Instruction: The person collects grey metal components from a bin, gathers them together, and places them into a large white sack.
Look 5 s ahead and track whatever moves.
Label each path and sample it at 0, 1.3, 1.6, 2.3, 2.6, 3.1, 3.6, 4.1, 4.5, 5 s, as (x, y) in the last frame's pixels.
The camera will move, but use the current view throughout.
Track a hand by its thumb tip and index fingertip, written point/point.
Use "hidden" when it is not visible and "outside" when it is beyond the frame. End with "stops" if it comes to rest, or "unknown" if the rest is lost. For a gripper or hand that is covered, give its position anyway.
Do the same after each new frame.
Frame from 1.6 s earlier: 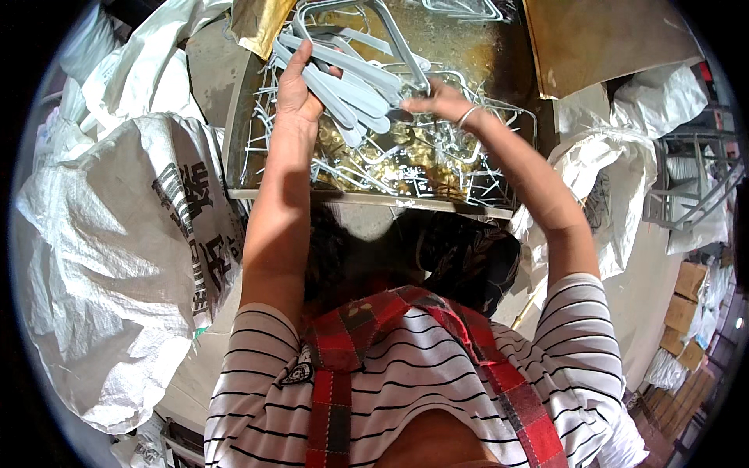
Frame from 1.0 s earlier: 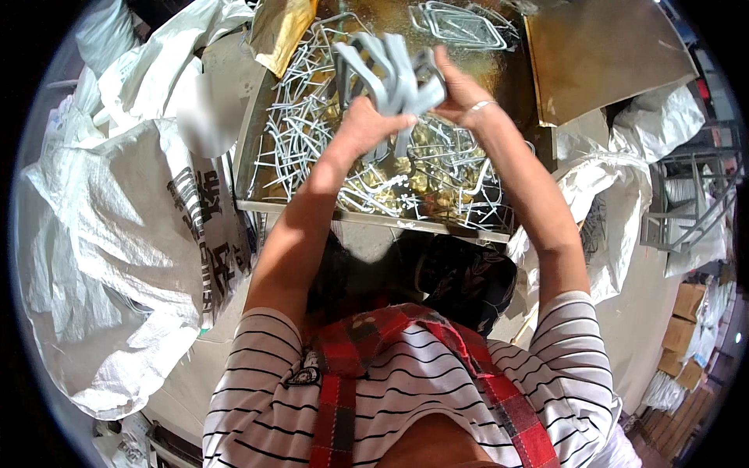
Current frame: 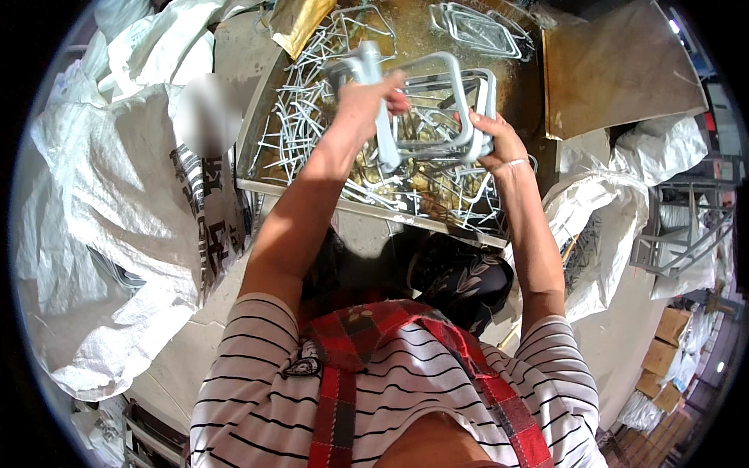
bunch of grey rectangular frames: (419, 111) (437, 105) (153, 252) (65, 214) (71, 223) (126, 152) (93, 198) hidden hidden hidden
bunch of grey rectangular frames: hidden hidden hidden hidden hidden hidden (399, 138) (399, 138) (401, 133) (420, 117)
large white woven sack: (126, 234) (126, 234) (126, 234) (128, 196) (122, 188) (114, 193) (123, 221) stops
left hand: (392, 74)/(392, 83) (404, 98)/(389, 72) outside/(174, 451) (72, 252)/(54, 221) (91, 300)/(74, 267) (137, 200)/(125, 164) unknown
right hand: (474, 117)/(466, 109) (468, 102)/(468, 99) outside (132, 39)/(158, 21) outside unknown

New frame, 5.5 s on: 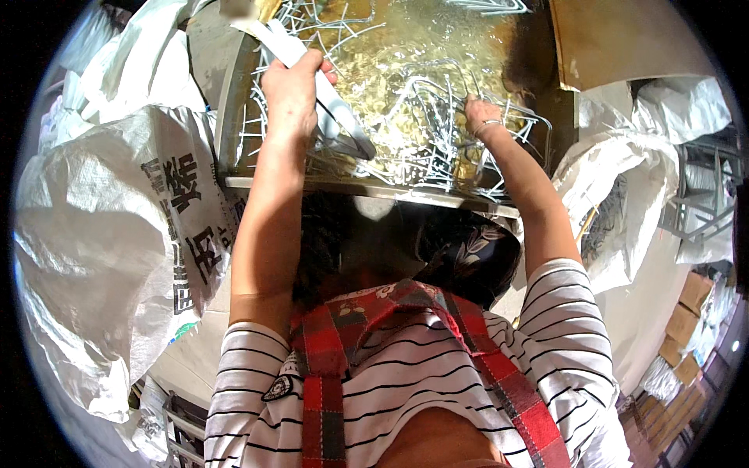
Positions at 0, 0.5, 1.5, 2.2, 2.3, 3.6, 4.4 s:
bunch of grey rectangular frames: (314, 91) (344, 100) (317, 92) (367, 68) (374, 65) (403, 78) (347, 45)
left hand: (317, 55)/(315, 54) (364, 53)/(357, 61) (329, 78)/(332, 69) (354, 44)/(362, 42) (353, 45)/(362, 40) (398, 62)/(399, 58) (301, 27)/(316, 28)
right hand: (469, 115)/(473, 104) (458, 72)/(476, 73) (405, 56)/(414, 55) (455, 78)/(452, 90) (459, 79)/(450, 94) (426, 30)/outside (355, 120)/(386, 53)

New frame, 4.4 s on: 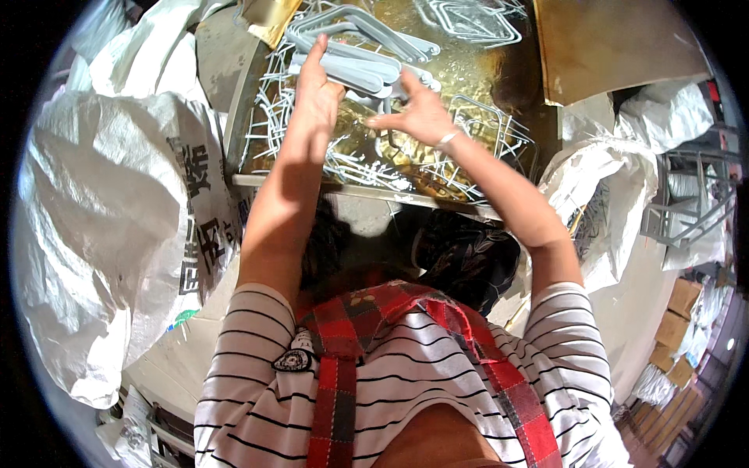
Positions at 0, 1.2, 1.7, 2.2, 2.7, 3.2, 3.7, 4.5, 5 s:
bunch of grey rectangular frames: (363, 58) (406, 99) (375, 106) (367, 108) (337, 78) (58, 267) (78, 236) hidden hidden
bunch of grey rectangular frames: hidden hidden hidden hidden hidden hidden hidden (467, 143) (401, 127)
large white woven sack: (123, 240) (123, 240) (123, 240) (123, 240) (123, 240) (125, 226) (98, 228) (129, 231) (129, 231)
left hand: (323, 38)/(334, 42) (363, 47)/(395, 70) (308, 38)/(362, 46) (352, 45)/(365, 43) (86, 241)/(149, 91) (130, 403)/(121, 400) (118, 430)/(103, 424) (434, 132)/(431, 119) (429, 117)/(430, 127)
right hand: (367, 125)/(396, 69) (456, 129)/(457, 109) (420, 178)/(412, 159) (441, 100)/(461, 58) (461, 38)/(437, 13) unknown

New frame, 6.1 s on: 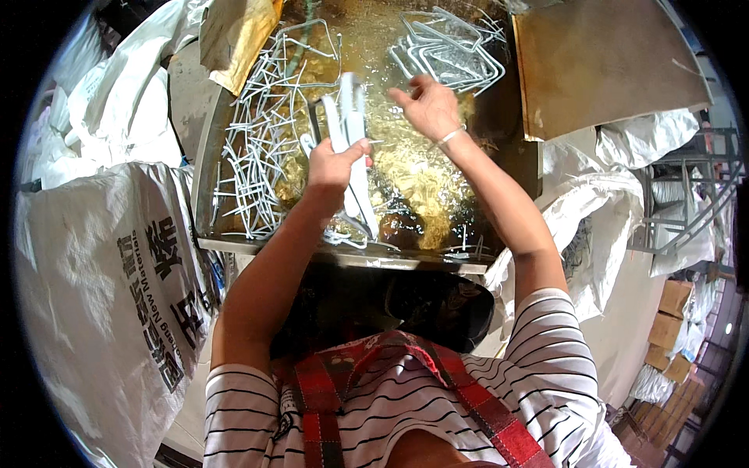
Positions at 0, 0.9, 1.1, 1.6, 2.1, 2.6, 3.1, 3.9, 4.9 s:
bunch of grey rectangular frames: (345, 152) (276, 155) (274, 162) (274, 157) (283, 165) (296, 166) (299, 172) (304, 170) (364, 125)
left hand: (365, 143)/(365, 142) (283, 146)/(280, 141) (280, 144)/(279, 141) (278, 132)/(279, 129) (283, 137)/(285, 132) (297, 142)/(302, 139) (302, 143)/(309, 144) (330, 141)/(325, 144) (310, 110)/(326, 113)
right hand: (392, 91)/(414, 89) (423, 72)/(428, 57) (434, 65)/(443, 51) (511, 158)/(532, 157) (474, 135)/(478, 118) (507, 155)/(502, 152) (463, 150)/(463, 141) (485, 158)/(483, 152) (424, 141)/(408, 150)

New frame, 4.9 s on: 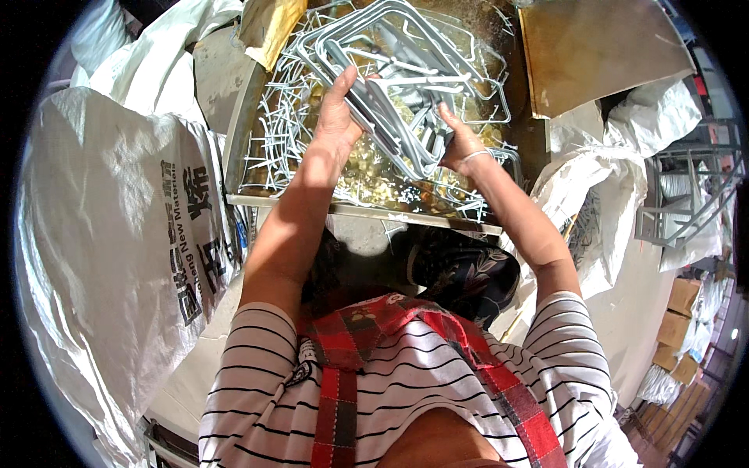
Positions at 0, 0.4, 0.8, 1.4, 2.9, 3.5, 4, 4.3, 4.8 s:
bunch of grey rectangular frames: (392, 88) (396, 78) (382, 92) (298, 99) (382, 97) (354, 92) (329, 89) (372, 90) (412, 122)
small grey scrap piece: hidden hidden hidden hidden hidden (487, 106) (610, 199) hidden hidden
left hand: (348, 69)/(361, 75) (354, 73)/(378, 73) (318, 65)/(326, 68) (258, 71)/(262, 83) (352, 67)/(361, 74) (287, 57)/(306, 59) (329, 63)/(334, 66) (420, 127)/(402, 118) (419, 130)/(424, 120)
right hand: (444, 103)/(428, 116) (435, 114)/(435, 115) (472, 124)/(476, 129) (596, 127)/(603, 141) (412, 151)/(397, 136) (463, 98)/(463, 93) (600, 206)/(605, 192) (554, 154)/(542, 149) (475, 103)/(466, 105)

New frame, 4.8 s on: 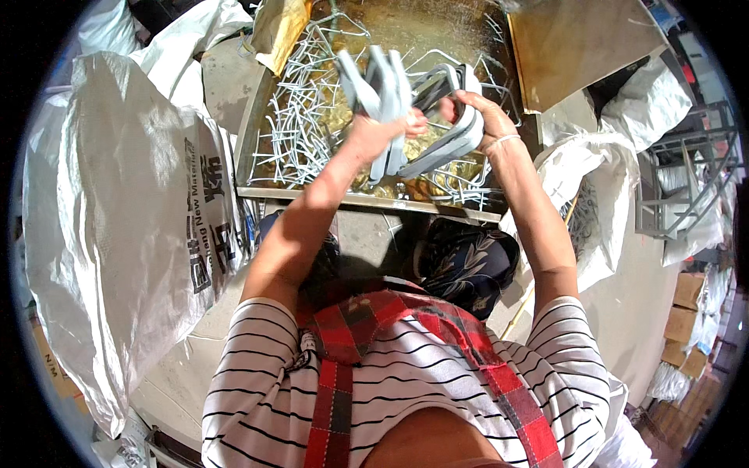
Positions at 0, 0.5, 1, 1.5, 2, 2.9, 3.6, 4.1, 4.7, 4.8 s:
bunch of grey rectangular frames: (407, 115) (381, 128) (379, 125) (375, 128) hidden (103, 189) (80, 210) hidden hidden hidden
large white woven sack: (129, 228) (129, 228) (129, 228) (129, 228) (129, 228) (142, 195) (128, 219) stops
small bunch of grey frames: hidden hidden hidden hidden hidden hidden (427, 113) (421, 101) (389, 96) (371, 107)
left hand: (413, 117)/(418, 110) (359, 79)/(376, 80) (336, 94)/(365, 77) (306, 143)/(344, 98) unknown
right hand: (461, 92)/(454, 95) (420, 199)/(411, 177) (409, 110)/(390, 118) (411, 128)/(399, 110) unknown

